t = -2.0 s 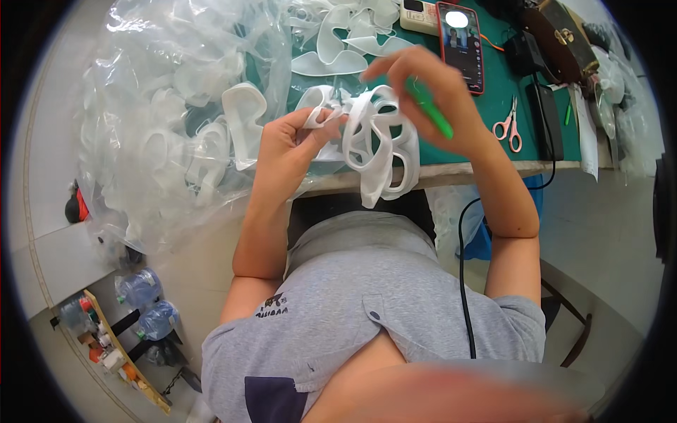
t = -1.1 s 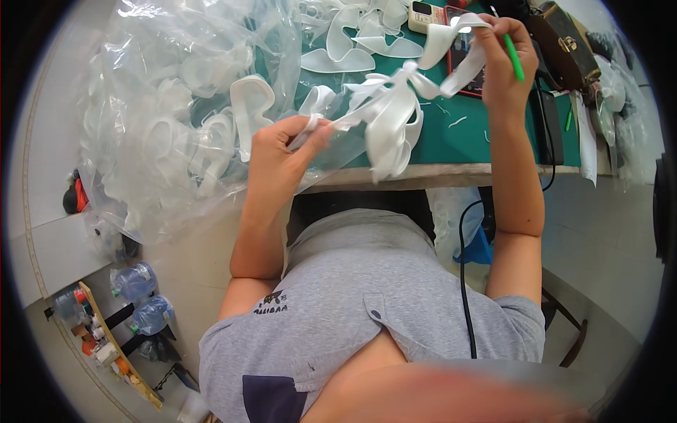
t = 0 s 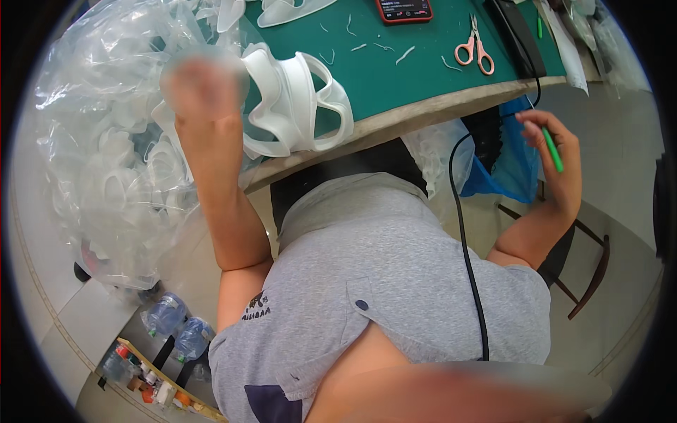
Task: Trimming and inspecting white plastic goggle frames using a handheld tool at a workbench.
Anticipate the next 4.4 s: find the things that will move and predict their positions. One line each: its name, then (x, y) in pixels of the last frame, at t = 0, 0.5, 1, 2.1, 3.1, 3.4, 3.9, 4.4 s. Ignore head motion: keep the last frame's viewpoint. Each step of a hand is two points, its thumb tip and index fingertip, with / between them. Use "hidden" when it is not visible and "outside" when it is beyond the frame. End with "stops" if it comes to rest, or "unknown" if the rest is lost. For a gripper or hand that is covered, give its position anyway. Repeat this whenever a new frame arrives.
green-handled trimming tool: (550, 146) (289, 102) (271, 148) (298, 68) (299, 41) (264, 134) outside (275, 14)
white goggle frame: (317, 104) (229, 176) (218, 178) (225, 143) (247, 107) (221, 139) (219, 56) (177, 77)
white goggle frame: (273, 100) (207, 175) (196, 168) (211, 178) (229, 144) (229, 141) (230, 135) (230, 127)
left hand: (232, 76)/(222, 63) (205, 156)/(183, 110) (207, 150)/(193, 118) (190, 138)/(203, 110) (233, 129)/(231, 115) (219, 125)/(213, 114) (179, 148)/(167, 140) (241, 137)/(218, 105)
right hand: (526, 129)/(523, 122) (237, 118)/(225, 104) (229, 136)/(213, 128) (231, 82)/(256, 61) (262, 34)/(257, 31) (266, 105)/(228, 113) outside (189, 29)/outside

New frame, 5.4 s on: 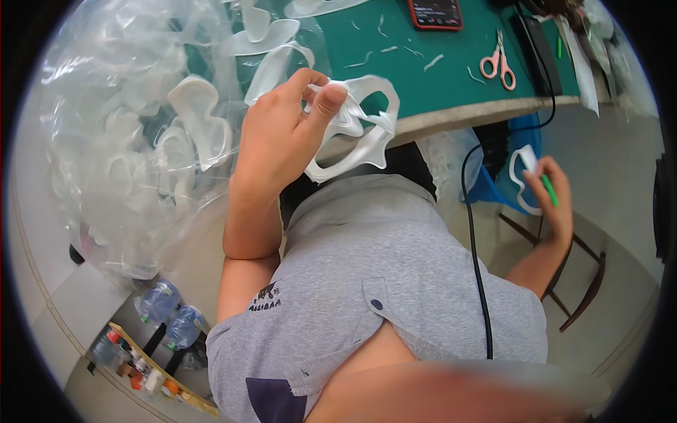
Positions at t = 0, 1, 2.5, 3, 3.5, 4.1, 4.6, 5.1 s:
green-handled trimming tool: (548, 188) (535, 144) (459, 145) (445, 32) (453, 109) (535, 40) (443, 136) (552, 26)
white goggle frame: (358, 127) (387, 115) (325, 124) (369, 163) (353, 149) (399, 72) (350, 140) (423, 8)
tangled white plastic trimmings: hidden hidden hidden hidden hidden (285, 114) (256, 103) (256, 103)
left hand: (345, 82)/(323, 90) (395, 136)/(381, 103) (343, 122)/(318, 80) (312, 166)/(359, 106) (321, 83)/(342, 54) (236, 102)/(265, 115) (319, 139)/(325, 139) (271, 152)/(278, 140)
right hand: (530, 174)/(540, 179) (495, 119)/(490, 105) (385, 101)/(392, 85) (374, 45)/(369, 40) (370, 94)/(405, 77) outside/(498, 6) (380, 98)/(403, 97) outside

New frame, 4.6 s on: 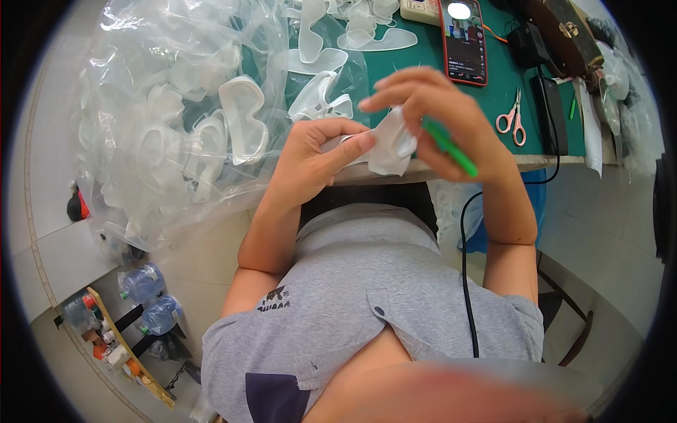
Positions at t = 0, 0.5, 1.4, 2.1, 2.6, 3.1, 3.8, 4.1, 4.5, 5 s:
green-handled trimming tool: (450, 147) (532, 83) (480, 81) (461, 151) (600, 227) (512, 239) (492, 227) (502, 233) (535, 267) (315, 223)
white goggle frame: (389, 143) (450, 68) (416, 104) (361, 120) (564, 134) (493, 241) hidden hidden hidden hidden
tangled white plastic trimmings: (328, 104) (328, 104) (328, 104) (328, 104) (328, 104) (393, 111) (331, 87) hidden hidden hidden
left hand: (368, 139)/(369, 142) (338, 136)/(342, 131) (404, 130)/(404, 112) (371, 124)/(362, 91) (319, 85)/(323, 66) (370, 103)/(373, 91) (317, 74)/(329, 58) outside (264, 35)/(266, 17) (177, 250)/(135, 219)
right hand: (414, 119)/(429, 119) (495, 44)/(504, 46) (430, 51)/(440, 52) (410, 122)/(438, 121) (592, 168)/(602, 186) (501, 233)/(508, 234) (481, 222)/(487, 226) (487, 228)/(493, 232) (517, 253)/(526, 255) (265, 202)/(285, 197)

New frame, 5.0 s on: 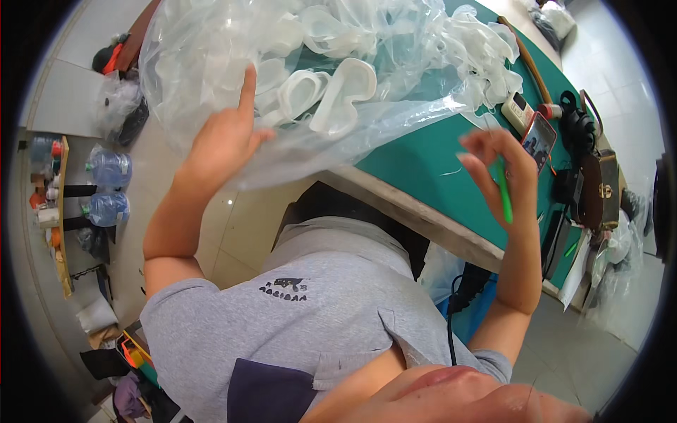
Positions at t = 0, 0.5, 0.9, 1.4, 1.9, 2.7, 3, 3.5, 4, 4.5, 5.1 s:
green-handled trimming tool: (504, 188) (372, 133) (504, 149) (498, 156) (495, 149) (523, 98) (608, 93) (516, 56) (529, 72) (481, 133) (459, 168)
white goggle frame: (344, 95) (354, 104) (407, 114) (416, 123) (416, 125) (409, 117) (402, 130) (399, 125) (409, 122) (413, 125) (417, 125)
thin white plastic strip: hidden hidden hidden hidden hidden (457, 127) (469, 105) (485, 75) (477, 107) (458, 120) (458, 120)
left hand: (266, 137)/(255, 73) (327, 108)/(336, 93) (398, 111)/(410, 94) (417, 150)/(421, 112) (410, 134)/(415, 106) (412, 131)/(417, 109) (399, 135)/(405, 121) (390, 117)/(396, 109) (414, 124)/(411, 107) (424, 128)/(418, 108) (430, 132)/(424, 107)
right hand: (468, 156)/(492, 163) (354, 101)/(360, 91) (472, 124)/(458, 98) (444, 149)/(448, 137) (442, 144)/(445, 134) (539, 109)/(520, 114) (574, 63)/(564, 62) (495, 51)/(491, 62) (503, 69)/(505, 71) (445, 130)/(446, 124) (445, 145)/(446, 132)

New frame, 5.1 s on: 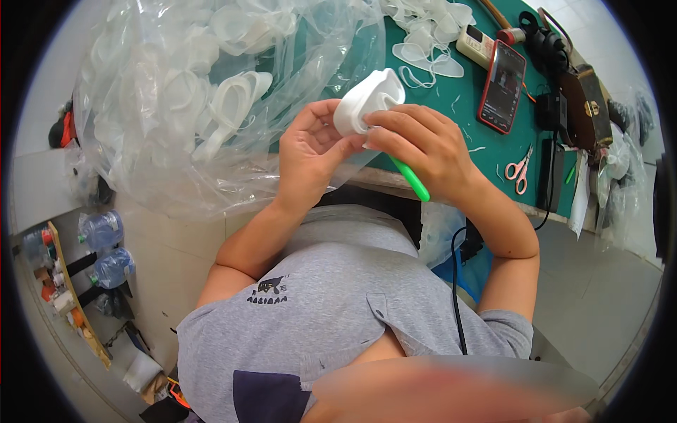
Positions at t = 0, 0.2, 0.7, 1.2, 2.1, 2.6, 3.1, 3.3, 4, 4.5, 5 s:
green-handled trimming tool: (408, 177) (482, 94) (551, 85) (558, 44) (568, 263) (506, 260) (523, 261) (561, 264) (486, 135) (481, 144) (534, 184)
white goggle frame: (369, 103) (382, 103) (392, 134) (362, 158) (544, 195) (486, 256) hidden hidden hidden hidden hidden
translucent goggle-shaped cutout: hidden (406, 82) (433, 114) (498, 4) hidden hidden hidden hidden hidden hidden hidden
white goggle frame: hidden hidden hidden hidden hidden hidden (315, 67) (402, 36) (439, 102) (446, 109) (506, 124)
white goggle frame: hidden hidden hidden hidden hidden hidden (245, 39) outside (408, 75) stops
left hand: (361, 138)/(347, 104) (367, 143)/(355, 106) (369, 146)/(393, 127) (329, 131)/(365, 128) (283, 129)/(274, 97) (268, 105)/(263, 78) (328, 62)/(310, 43) (407, 25)/(366, 10) (407, 90)/(403, 80) outside (493, 85)/(472, 72)
right hand: (385, 148)/(379, 136) (440, 70)/(433, 63) (528, 83)/(488, 66) (527, 15)/(512, 7) (556, 228)/(559, 228) (495, 249)/(499, 257) (512, 251)/(515, 257) (550, 246)/(552, 251) (463, 118)/(482, 116) (471, 130)/(479, 119) (519, 146)/(537, 152)

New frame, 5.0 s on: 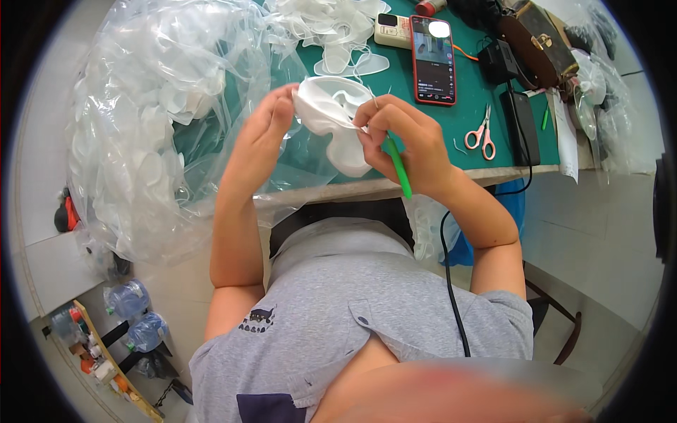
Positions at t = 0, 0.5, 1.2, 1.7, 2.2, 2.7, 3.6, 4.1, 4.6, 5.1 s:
green-handled trimming tool: (397, 164) (358, 145) (308, 118) (350, 81) (289, 104) (313, 137) (306, 139) (302, 141) (323, 163) (423, 47)
white goggle frame: (334, 122) (267, 142) (249, 154) (256, 154) (242, 159) (262, 151) (262, 145) (250, 148) (259, 146) (319, 151)
left hand: (292, 99)/(297, 89) (245, 148)/(270, 128) (241, 154)/(251, 140) (242, 159)/(250, 150) (230, 157)/(244, 148) (248, 149)/(258, 142) (227, 160)/(241, 145) (250, 157)/(258, 138) (263, 158)/(265, 140) (299, 213)/(299, 187)
right hand: (365, 133)/(378, 132) (313, 126)/(298, 104) (267, 129)/(265, 125) (297, 81)/(290, 76) (255, 127)/(252, 123) (276, 122)/(273, 117) outside (265, 153)/(262, 144) (283, 158)/(277, 149) (376, 42)/(365, 42)

